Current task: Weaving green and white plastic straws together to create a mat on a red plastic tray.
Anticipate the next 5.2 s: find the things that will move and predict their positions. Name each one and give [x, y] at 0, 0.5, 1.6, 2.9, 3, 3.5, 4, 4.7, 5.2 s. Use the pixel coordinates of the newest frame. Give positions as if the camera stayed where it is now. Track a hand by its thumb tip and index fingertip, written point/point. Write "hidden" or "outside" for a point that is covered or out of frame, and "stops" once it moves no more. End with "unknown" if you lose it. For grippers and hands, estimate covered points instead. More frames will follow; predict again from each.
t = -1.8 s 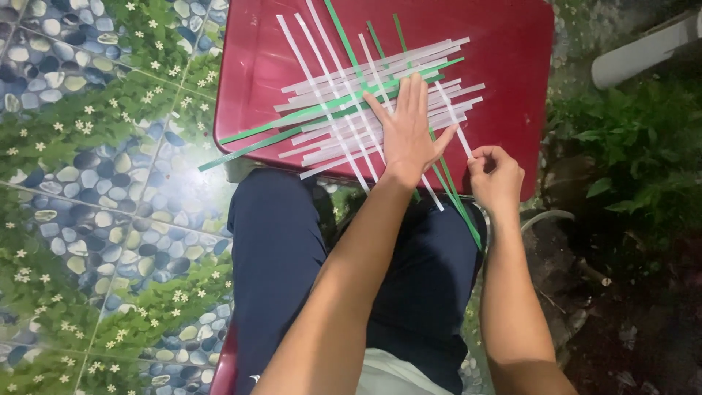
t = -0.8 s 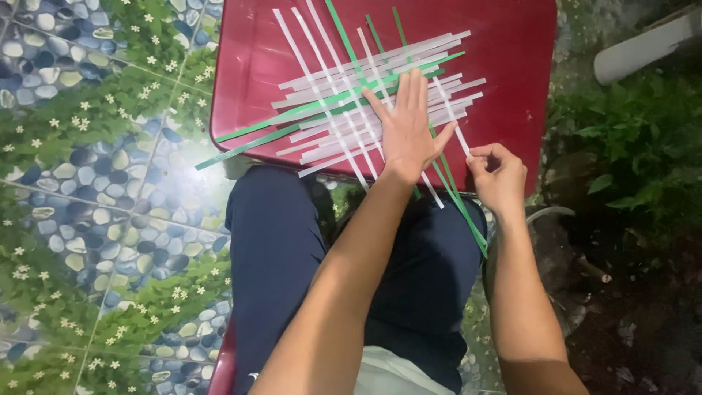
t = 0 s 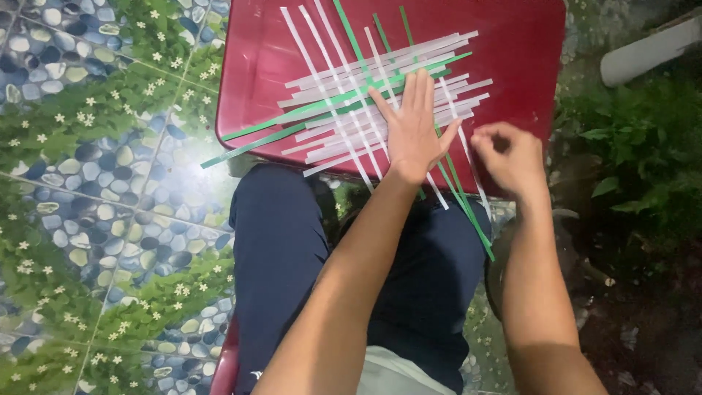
white plastic straw: [466, 148] [465, 148] [473, 142] hidden hidden hidden hidden [499, 142] hidden
left hand: [463, 118]/[432, 71] [453, 126]/[431, 74] [453, 122]/[430, 74] [448, 129]/[429, 75] [442, 134]/[427, 75] [440, 142]/[420, 91] [417, 216]/[391, 173] [448, 132]/[421, 81] [457, 118]/[434, 64]
right hand: [477, 137]/[475, 134] [441, 79]/[443, 81] [451, 75]/[445, 91] [445, 80]/[446, 81] [446, 80]/[446, 80] [443, 79]/[443, 92] [409, 165]/[411, 167] [441, 82]/[444, 78] [460, 62]/[454, 70]

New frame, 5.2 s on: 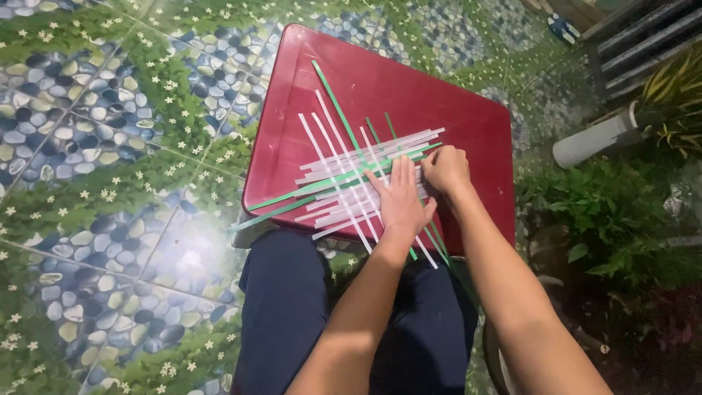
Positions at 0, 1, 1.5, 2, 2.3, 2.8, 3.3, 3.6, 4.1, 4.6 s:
white plastic straw: hidden hidden [449, 202] [442, 206] [440, 210] stops
right hand: [431, 161]/[427, 166] [421, 165]/[424, 161] [455, 213]/[457, 204] [447, 216]/[446, 207] [444, 219]/[442, 209] [439, 218]/[436, 208] [429, 154]/[442, 140] [431, 153]/[442, 138] [421, 155]/[431, 138] [416, 158]/[430, 137]

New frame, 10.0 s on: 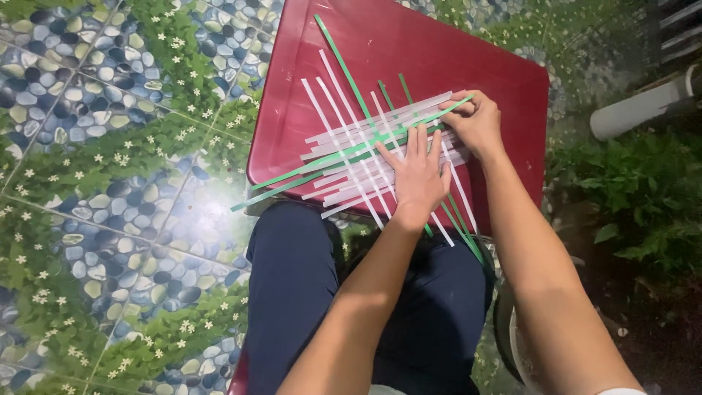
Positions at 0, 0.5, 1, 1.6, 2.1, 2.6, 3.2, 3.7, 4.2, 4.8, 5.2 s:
white plastic straw: [460, 188] [460, 187] [465, 186] [468, 185] [471, 186] [471, 187] [471, 190] [472, 190] [470, 189] [472, 196] [470, 201]
green plastic straw: [365, 145] [365, 144] [363, 145] [362, 146] [363, 147] [364, 160] stops
left hand: [447, 165]/[438, 133] [447, 165]/[438, 132] [447, 165]/[438, 132] [447, 164]/[438, 133] [449, 163]/[439, 134] [448, 163]/[439, 133] [450, 161]/[440, 132] [451, 164]/[440, 134] [457, 160]/[439, 134] [461, 164]/[457, 132] [456, 163]/[451, 132]
right hand: [442, 118]/[450, 99] [441, 120]/[451, 101] [436, 122]/[451, 102] [436, 122]/[450, 98] [437, 127]/[453, 100] [457, 128]/[472, 100] [469, 207]/[473, 198] [474, 195]/[476, 190] [474, 192]/[471, 180] [473, 201]/[470, 188] [473, 208]/[469, 193]

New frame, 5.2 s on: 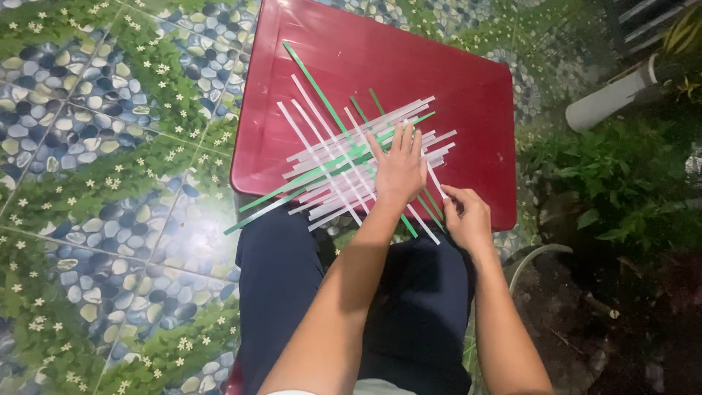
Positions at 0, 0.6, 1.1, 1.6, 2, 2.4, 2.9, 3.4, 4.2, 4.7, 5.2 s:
left hand: [426, 159]/[419, 131] [424, 160]/[419, 133] [423, 160]/[416, 133] [424, 160]/[417, 134] [423, 161]/[416, 135] [419, 160]/[404, 128] stops
right hand: [447, 200]/[442, 187] [448, 160]/[450, 146] [428, 117]/[431, 103] [420, 121]/[438, 90] [411, 123]/[415, 108] [411, 124]/[414, 113] [409, 126]/[413, 112] [409, 125]/[415, 110] [444, 167]/[451, 157] [448, 201]/[452, 198] [448, 195]/[449, 190]

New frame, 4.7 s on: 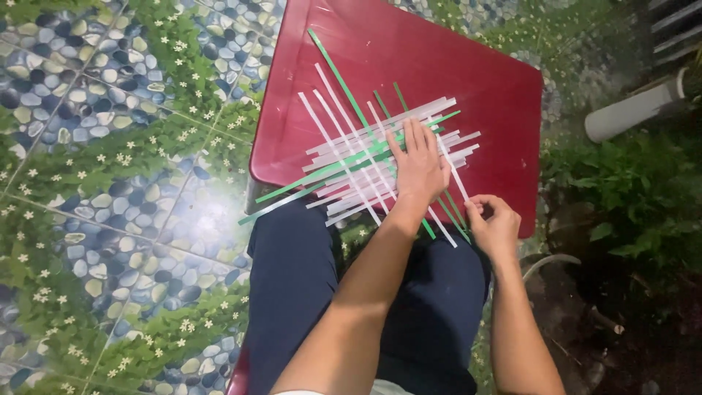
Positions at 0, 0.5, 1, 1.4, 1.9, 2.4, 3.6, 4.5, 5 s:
white plastic straw: [464, 193] [461, 186] [457, 181] stops
right hand: [468, 204]/[472, 202] [468, 198]/[470, 193] [469, 181]/[470, 175] [448, 99]/[454, 84] [445, 92]/[446, 89] [442, 103]/[439, 97] [440, 101]/[435, 97] [450, 101]/[445, 95] [447, 108]/[452, 92]

